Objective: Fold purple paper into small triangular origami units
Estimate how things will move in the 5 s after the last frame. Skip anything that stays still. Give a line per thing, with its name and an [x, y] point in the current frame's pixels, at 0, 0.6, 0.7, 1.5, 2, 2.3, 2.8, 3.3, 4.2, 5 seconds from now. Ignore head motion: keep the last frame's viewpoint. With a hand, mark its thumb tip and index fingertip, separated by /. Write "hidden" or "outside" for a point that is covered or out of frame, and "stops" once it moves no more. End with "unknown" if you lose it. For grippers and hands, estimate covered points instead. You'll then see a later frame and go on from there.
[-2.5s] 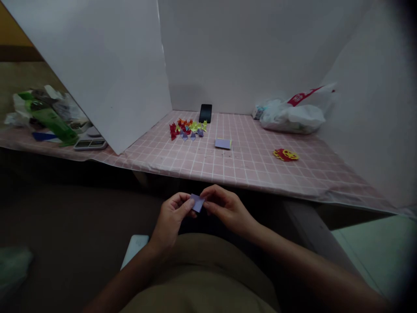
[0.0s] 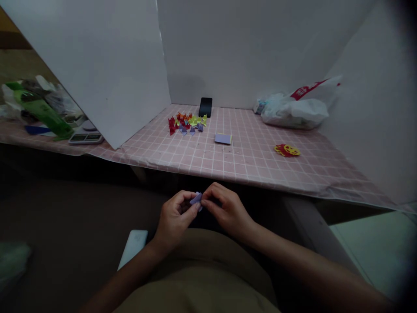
left hand: [200, 204]/[200, 200] [196, 202]/[195, 198] [197, 201]/[195, 198] [199, 203]/[197, 199] [197, 201]/[194, 197] [197, 201]/[194, 197] [197, 203]/[197, 200] [197, 202]/[197, 200] [198, 201]/[192, 193] [196, 200]/[193, 200]
right hand: [202, 200]/[205, 207] [202, 201]/[205, 198] [202, 201]/[205, 199] stops

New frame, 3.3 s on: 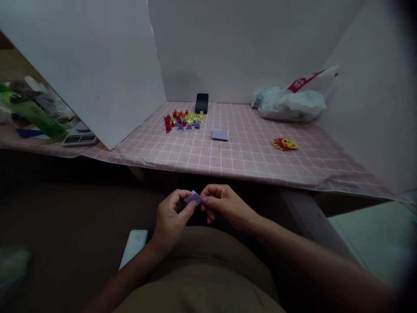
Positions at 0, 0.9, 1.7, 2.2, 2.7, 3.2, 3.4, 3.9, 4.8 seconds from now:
left hand: [195, 201]/[194, 198] [195, 200]/[189, 192] [193, 198]/[191, 199] [192, 199]/[191, 202] [194, 199]/[193, 202] [194, 199]/[193, 203] [193, 199]/[191, 203] [194, 199]/[191, 203] [194, 198]/[185, 188]

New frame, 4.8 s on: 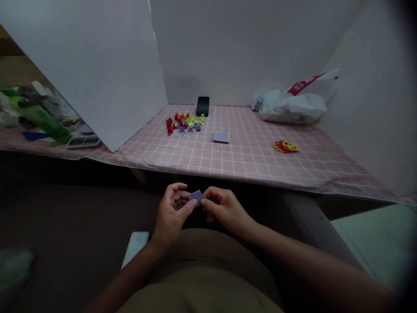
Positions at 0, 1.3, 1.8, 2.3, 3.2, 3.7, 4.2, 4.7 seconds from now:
small folded purple paper: [196, 197] [199, 204] [199, 207] [196, 205] [197, 203] [197, 201] stops
left hand: [195, 200]/[186, 190] [200, 201]/[198, 204] [200, 201]/[199, 205] [195, 197]/[199, 202] [194, 198]/[197, 199] [195, 199]/[195, 198] stops
right hand: [199, 201]/[203, 205] [202, 201]/[201, 200] [203, 203]/[198, 208] [204, 204]/[195, 205] [200, 199]/[202, 202] [201, 203]/[202, 200] [200, 201]/[204, 197] [203, 199]/[205, 196]

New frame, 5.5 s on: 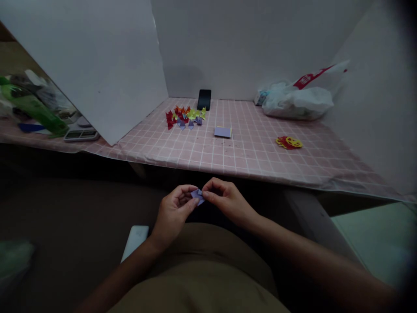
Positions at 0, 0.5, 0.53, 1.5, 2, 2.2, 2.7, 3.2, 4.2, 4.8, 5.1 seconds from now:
small folded purple paper: [197, 197] [196, 199] [196, 199] [197, 204] [198, 205] [200, 202] [200, 199] [198, 198] [197, 201] stops
right hand: [202, 194]/[203, 197] [200, 198]/[204, 202] [200, 198]/[203, 202] [198, 201]/[203, 204] [198, 205]/[204, 207] [199, 199]/[205, 203] [200, 196]/[205, 199] [198, 196]/[204, 199] [198, 198]/[202, 200] [201, 200]/[201, 204] [202, 200]/[202, 204]

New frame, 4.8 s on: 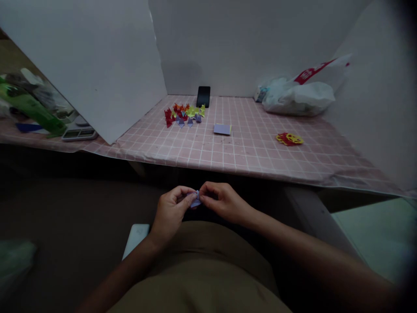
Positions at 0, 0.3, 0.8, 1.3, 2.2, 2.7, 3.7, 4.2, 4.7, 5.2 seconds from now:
left hand: [197, 194]/[197, 195] [197, 194]/[198, 196] [197, 193]/[196, 199] [197, 193]/[197, 198] [202, 202]/[200, 195] [200, 200]/[195, 196] [197, 196]/[195, 198] [197, 197]/[195, 199] [197, 197]/[193, 200] [196, 195]/[188, 190]

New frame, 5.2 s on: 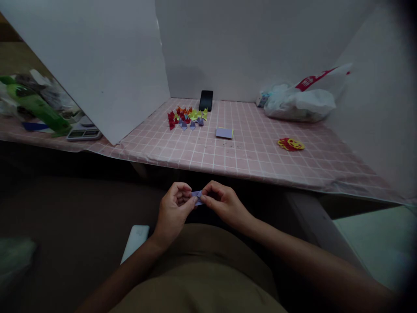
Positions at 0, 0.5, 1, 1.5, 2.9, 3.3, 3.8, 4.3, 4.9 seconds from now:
left hand: [198, 198]/[190, 192] [198, 196]/[196, 190] [202, 200]/[199, 201] [200, 197]/[196, 198] [201, 200]/[196, 200] [200, 199]/[198, 197] [195, 197]/[197, 195] [200, 196]/[193, 192] [200, 197]/[199, 205]
right hand: [202, 196]/[204, 200] [201, 200]/[204, 201] [202, 199]/[203, 202] [202, 199]/[203, 197] [204, 196]/[209, 192] [205, 198]/[203, 195] [208, 197]/[206, 199] [203, 193]/[204, 191] [202, 195]/[205, 200]

